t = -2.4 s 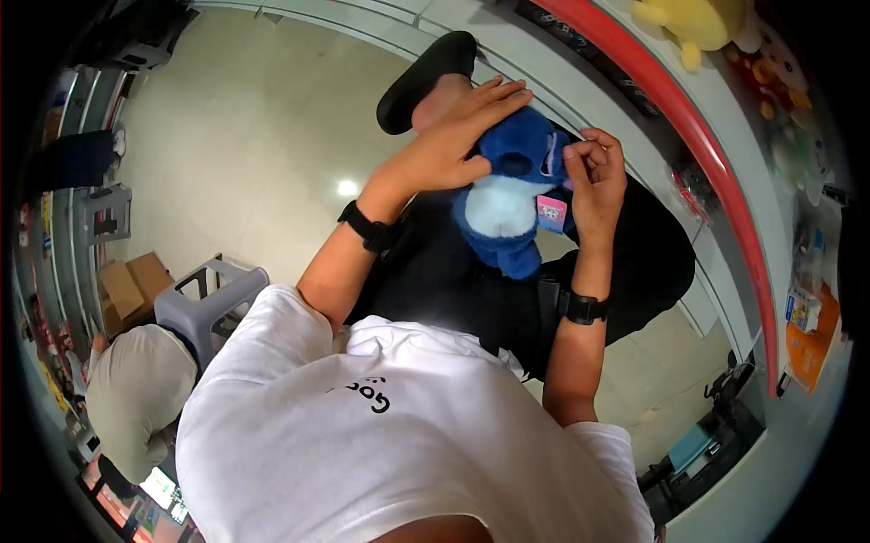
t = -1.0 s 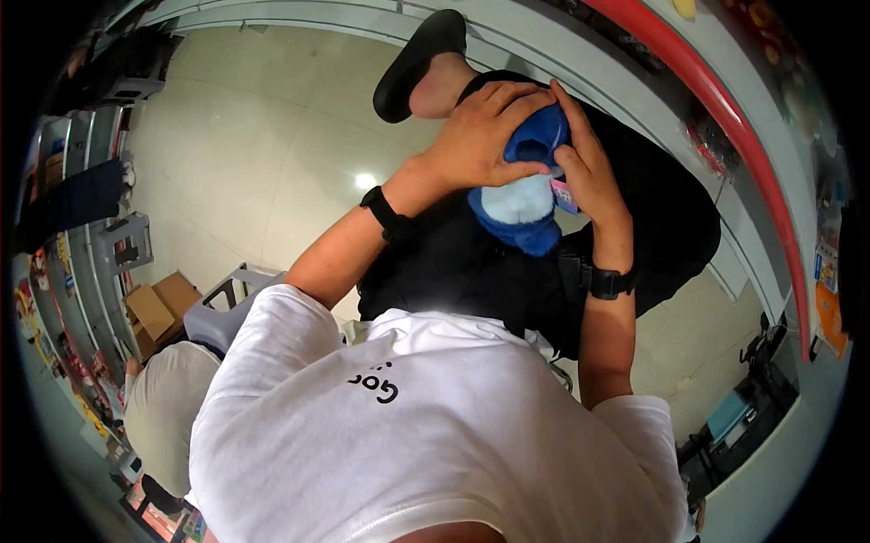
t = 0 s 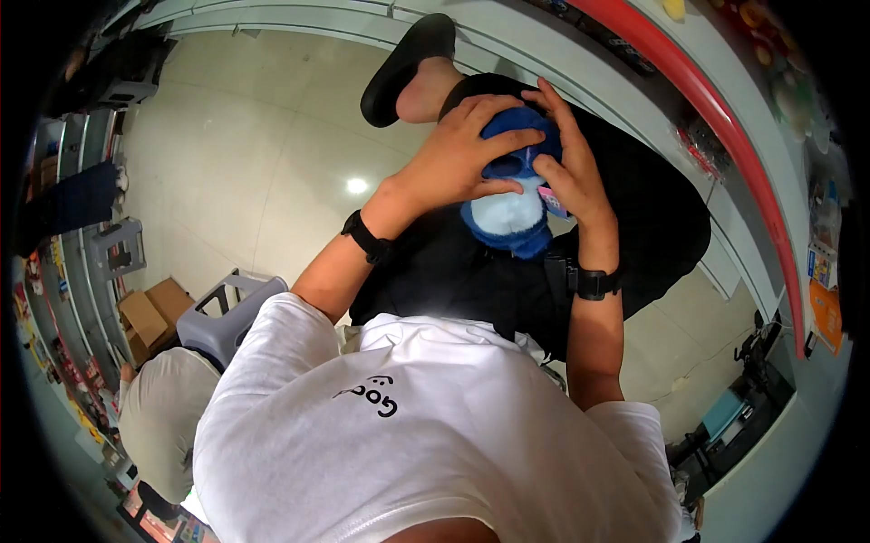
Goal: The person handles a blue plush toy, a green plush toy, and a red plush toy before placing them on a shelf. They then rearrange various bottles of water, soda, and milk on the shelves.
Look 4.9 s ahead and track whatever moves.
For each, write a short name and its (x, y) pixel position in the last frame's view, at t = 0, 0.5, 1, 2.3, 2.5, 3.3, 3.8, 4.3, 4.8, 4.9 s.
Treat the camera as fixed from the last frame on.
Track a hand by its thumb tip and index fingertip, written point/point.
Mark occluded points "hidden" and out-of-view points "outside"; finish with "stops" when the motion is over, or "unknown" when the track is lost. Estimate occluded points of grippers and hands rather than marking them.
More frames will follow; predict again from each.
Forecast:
blue Stitch plush toy: (511, 185) (512, 184) (512, 180) (515, 180) (515, 179) (512, 182) (515, 183) (505, 183) (501, 209) (497, 226)
left hand: (515, 187)/(541, 136) (512, 179)/(523, 128) (516, 178)/(515, 91) (520, 176)/(524, 101) (519, 184)/(541, 131) (515, 178)/(520, 120) (513, 180)/(519, 149) (510, 168)/(502, 143) (508, 176)/(498, 169) (514, 185)/(506, 176)
right hand: (539, 161)/(545, 80) (546, 148)/(545, 122) (566, 122)/(566, 110) (558, 125)/(565, 117) (570, 122)/(577, 116) (540, 154)/(539, 145) (547, 130)/(545, 106) (509, 153)/(523, 95) (510, 181)/(506, 115) (504, 200)/(493, 136)

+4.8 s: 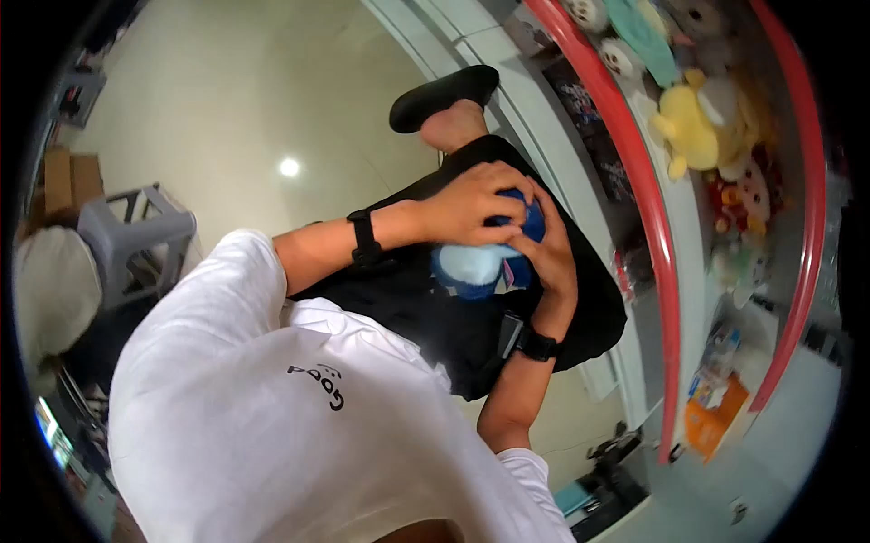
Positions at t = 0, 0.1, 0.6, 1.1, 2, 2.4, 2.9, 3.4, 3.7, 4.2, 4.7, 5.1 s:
blue Stitch plush toy: (489, 250) (483, 261) (523, 144) (503, 53) (502, 55) (501, 56) (504, 63) (474, 20) (428, 22) (480, 222) (490, 209) (490, 197)
pastel green and white plush toy: (738, 266) (738, 266) (738, 266) (738, 266) (738, 266) (738, 266) (738, 266) (738, 266) (738, 266) (730, 269) (734, 269) (721, 336)
left hand: (514, 227)/(511, 218) (519, 236)/(518, 226) (468, 160)/(474, 90) (482, 71)/(474, 19) (528, 58)/(509, 16) (514, 50)/(509, 10) (528, 44)/(521, 17) (483, 34)/(463, 4) (435, 42)/(420, 8) (481, 216)/(484, 156) (490, 198)/(491, 122) (452, 160)/(491, 152)
right hand: (507, 231)/(525, 182) (498, 244)/(510, 192) (551, 174)/(570, 152) (558, 162)/(569, 145) (556, 172)/(561, 163) (550, 176)/(559, 167) (540, 176)/(552, 163) (651, 267)/(680, 258) (721, 302)/(743, 305) (737, 245)/(740, 290) (733, 256)/(741, 266) (695, 330)/(715, 328)

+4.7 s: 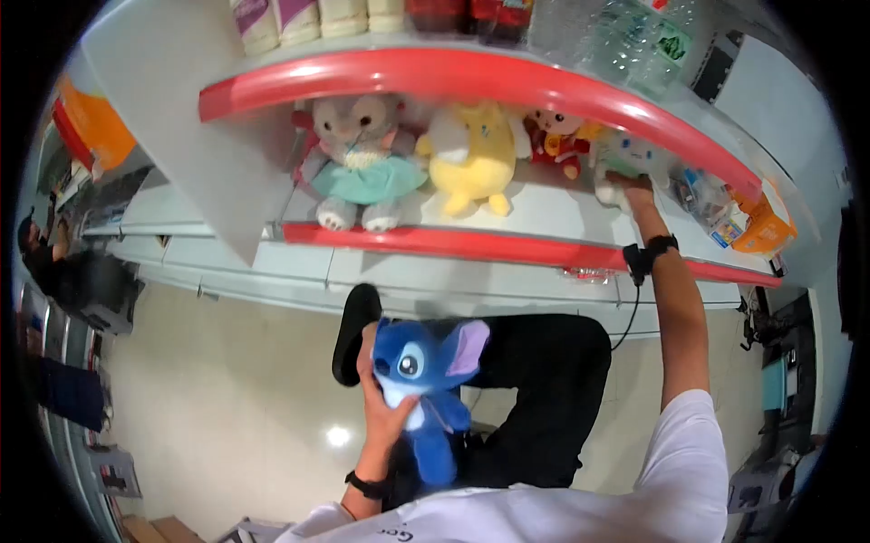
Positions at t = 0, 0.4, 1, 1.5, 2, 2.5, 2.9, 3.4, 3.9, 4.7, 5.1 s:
blue Stitch plush toy: (424, 394) (412, 393) (402, 405) (418, 422) (438, 424) (431, 429) (415, 427) (425, 434) (429, 448) (442, 456) (455, 464)
pastel green and white plush toy: (623, 163) (664, 227) (494, 375) (524, 410) (520, 430) (527, 420) (520, 416) (522, 395) (499, 429) (512, 437) (520, 448)
left hand: (415, 391)/(372, 349) (373, 398)/(386, 371) (390, 409)/(393, 386) (421, 432)/(390, 378) (430, 445)/(417, 400) (421, 451)/(393, 390) (418, 451)/(375, 389) (429, 448)/(383, 390) (430, 453)/(399, 392) (433, 481)/(432, 395) (461, 477)/(457, 414)
right hand: (607, 163)/(624, 150) (643, 256)/(652, 231) (513, 415)/(500, 378) (543, 396)/(530, 389) (524, 415)/(509, 394) (533, 395)/(517, 382) (540, 395)/(521, 378) (542, 384)/(513, 364) (502, 452)/(512, 368) (515, 435)/(521, 384) (512, 453)/(517, 405)

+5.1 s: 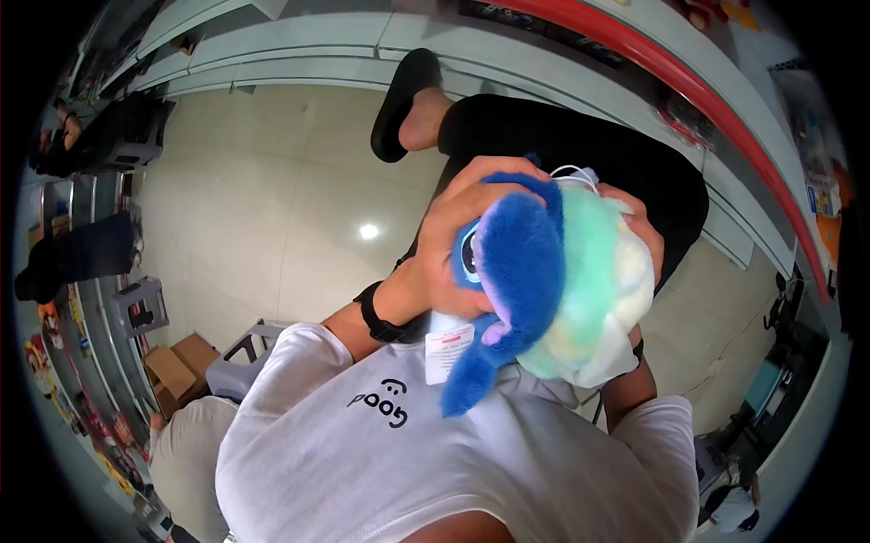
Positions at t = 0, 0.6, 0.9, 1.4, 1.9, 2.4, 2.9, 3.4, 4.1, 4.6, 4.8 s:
blue Stitch plush toy: (508, 278) (501, 287) (486, 294) (495, 308) (492, 311) (495, 286) (501, 291) (480, 278) (499, 267) (510, 280) (490, 276)
pastel green and white plush toy: (595, 285) (600, 297) (599, 298) (605, 293) (598, 289) (590, 249) (594, 239) (558, 228) (600, 211) (569, 158) (582, 160)
left hand: (511, 302)/(530, 199) (512, 290)/(527, 218) (465, 250)/(522, 236) (497, 278)/(542, 257) (493, 279)/(541, 222) (493, 262)/(466, 134) (496, 296)/(447, 157) (463, 245)/(416, 150) (520, 233)/(481, 96) (485, 265)/(501, 145) (473, 274)/(473, 172)
right hand: (589, 288)/(615, 217) (605, 303)/(628, 245) (597, 275)/(633, 248) (611, 285)/(638, 244) (627, 309)/(621, 235) (665, 262)/(615, 166) (695, 260)/(623, 160) (550, 238)/(577, 158) (524, 233)/(529, 184) (583, 219)/(570, 206) (595, 225)/(581, 215)

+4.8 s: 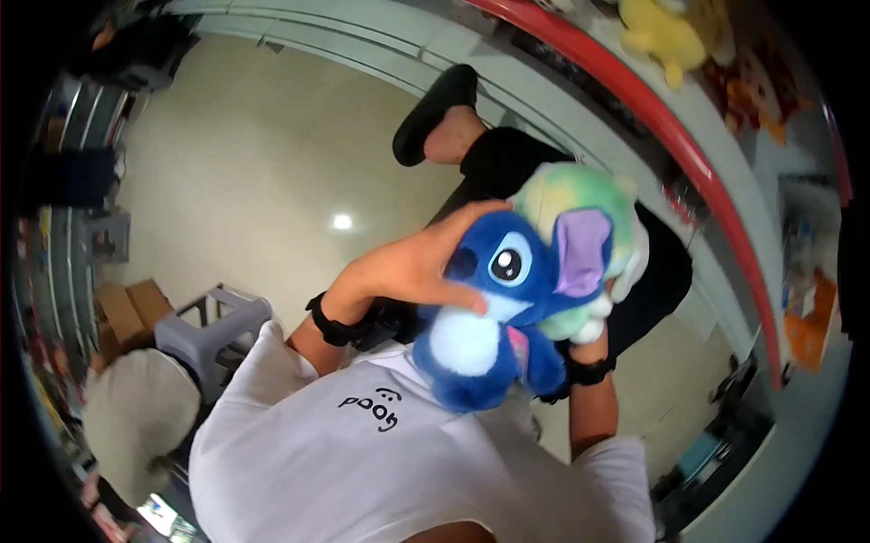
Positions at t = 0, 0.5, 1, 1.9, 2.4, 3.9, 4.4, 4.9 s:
blue Stitch plush toy: (492, 310) (441, 299) (436, 128) (488, 49) (472, 51) (472, 43) stops
pastel green and white plush toy: (587, 217) (514, 125) (563, 101) (548, 86) (532, 74) (557, 92) stops
left hand: (482, 305)/(505, 209) (421, 295)/(440, 211) (427, 117)/(416, 52) (487, 13)/(496, 3) (472, 21)/(481, 10) (525, 104)/(517, 90) (521, 101)/(516, 90) (517, 100)/(508, 87)
right hand: (583, 279)/(572, 267) (516, 105)/(549, 68) (565, 60)/(590, 50) (571, 83)/(586, 75) (552, 63)/(567, 55) (575, 95)/(609, 89) (570, 95)/(592, 102) (565, 77)/(590, 69)

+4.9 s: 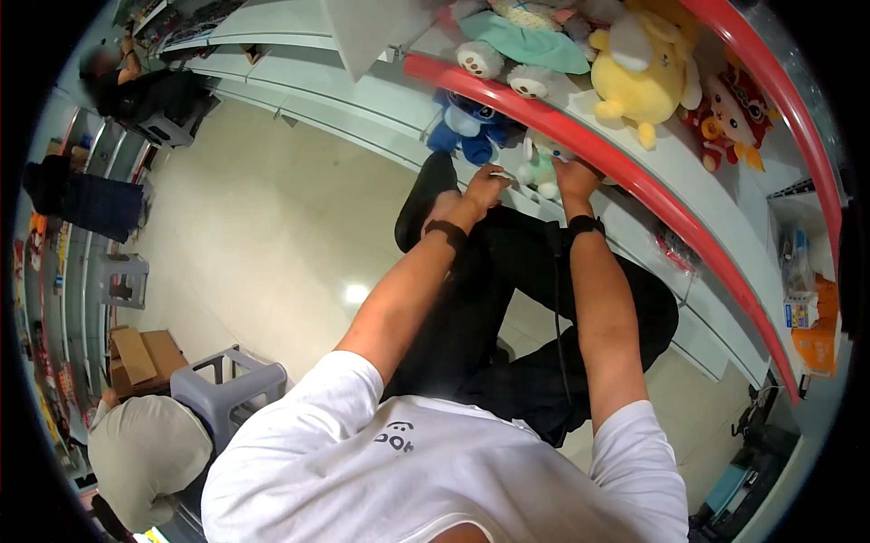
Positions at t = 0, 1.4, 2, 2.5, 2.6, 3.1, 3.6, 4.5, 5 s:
red dragon-costume plush doll: (731, 119) (731, 119) (731, 119) (728, 129) (732, 137) (638, 287) (542, 295) (578, 284) (534, 320)
left hand: (511, 179)/(502, 167) (526, 185)/(524, 178) (527, 194)/(527, 189) (525, 190)/(525, 184) (525, 191)/(525, 183) (565, 248)/(577, 197) (521, 271)/(521, 233) (573, 243)/(569, 204) (526, 273)/(533, 259)
right hand: (552, 151)/(574, 139) (567, 165)/(574, 163) (755, 139)/(766, 137) (733, 122)/(761, 116) (741, 126)/(766, 126) (691, 277)/(685, 255) (564, 285)/(596, 233) (621, 245)/(630, 230) (574, 290)/(577, 277)

